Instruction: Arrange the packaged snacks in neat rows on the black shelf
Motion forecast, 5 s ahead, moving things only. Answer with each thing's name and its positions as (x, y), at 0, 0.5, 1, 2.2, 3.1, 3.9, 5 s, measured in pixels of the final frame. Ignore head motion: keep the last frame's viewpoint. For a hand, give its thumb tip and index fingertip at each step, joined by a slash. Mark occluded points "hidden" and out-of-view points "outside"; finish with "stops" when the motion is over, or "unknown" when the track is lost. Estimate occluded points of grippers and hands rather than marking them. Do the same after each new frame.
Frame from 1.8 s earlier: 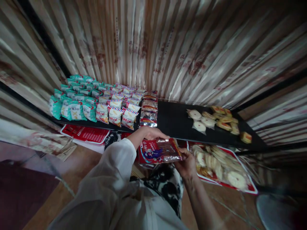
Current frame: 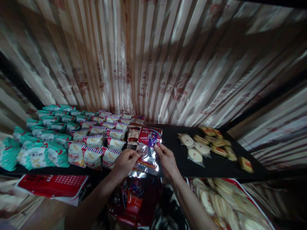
red and silver snack packet: (148, 150) (142, 138) (138, 128) (138, 125) hidden (137, 125) (138, 125)
left hand: (137, 154)/(139, 157) (138, 157)/(138, 146) (142, 154)/(142, 142) (141, 137)/(141, 133) (141, 140)/(140, 136) (139, 141)/(139, 137) (138, 141)/(137, 137)
right hand: (154, 145)/(152, 145) (148, 131)/(148, 129) (143, 122)/(144, 119) (142, 120)/(141, 120) unknown

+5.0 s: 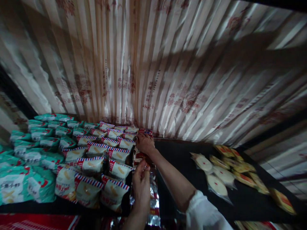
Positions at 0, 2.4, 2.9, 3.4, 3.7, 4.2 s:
red and silver snack packet: hidden hidden outside outside outside (168, 226)
right hand: (137, 141)/(136, 138) outside outside outside outside (187, 212)/(182, 202)

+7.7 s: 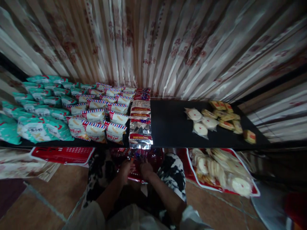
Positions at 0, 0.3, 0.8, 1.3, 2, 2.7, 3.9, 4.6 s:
red and silver snack packet: hidden (137, 167) (142, 176) (145, 186) (165, 183) (157, 157) (146, 138) (141, 134)
left hand: (136, 159)/(133, 162) (136, 158)/(134, 160) (131, 168)/(137, 159) unknown
right hand: (143, 171)/(138, 167) (141, 165)/(138, 163) (143, 170)/(134, 168) (159, 170)/(159, 164) (180, 177)/(172, 170) (169, 147)/(167, 144) (156, 124)/(155, 134) (151, 127)/(153, 136)

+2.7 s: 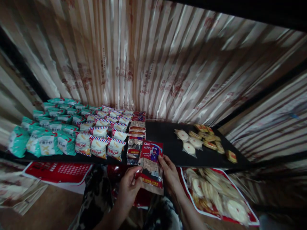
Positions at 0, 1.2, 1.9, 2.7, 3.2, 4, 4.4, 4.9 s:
red and silver snack packet: (151, 167) (141, 150) (137, 147) stops
left hand: (142, 178)/(141, 169) (135, 158)/(133, 153) (132, 159)/(131, 151) (132, 156)/(132, 150) (132, 156)/(132, 148) (124, 181)/(125, 174) unknown
right hand: (159, 156)/(158, 156) (149, 140)/(149, 148) (146, 142)/(147, 151) (145, 142)/(147, 151) (145, 142)/(147, 151) (141, 174)/(140, 180) (128, 186)/(127, 185) unknown

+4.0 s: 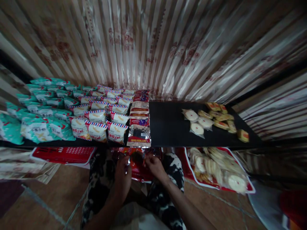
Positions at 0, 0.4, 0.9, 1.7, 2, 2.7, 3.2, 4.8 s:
red and silver snack packet: hidden hidden hidden (138, 162) (136, 163) (123, 161) (148, 166) (143, 115)
right hand: (145, 157)/(144, 162) (132, 165)/(131, 164) unknown

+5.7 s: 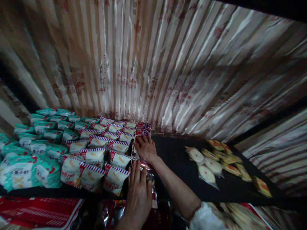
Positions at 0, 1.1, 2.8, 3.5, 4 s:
red and silver snack packet: hidden hidden (136, 227) outside outside
right hand: (136, 143)/(137, 138) (142, 145)/(143, 138) (137, 214)/(133, 215) (198, 229)/outside outside

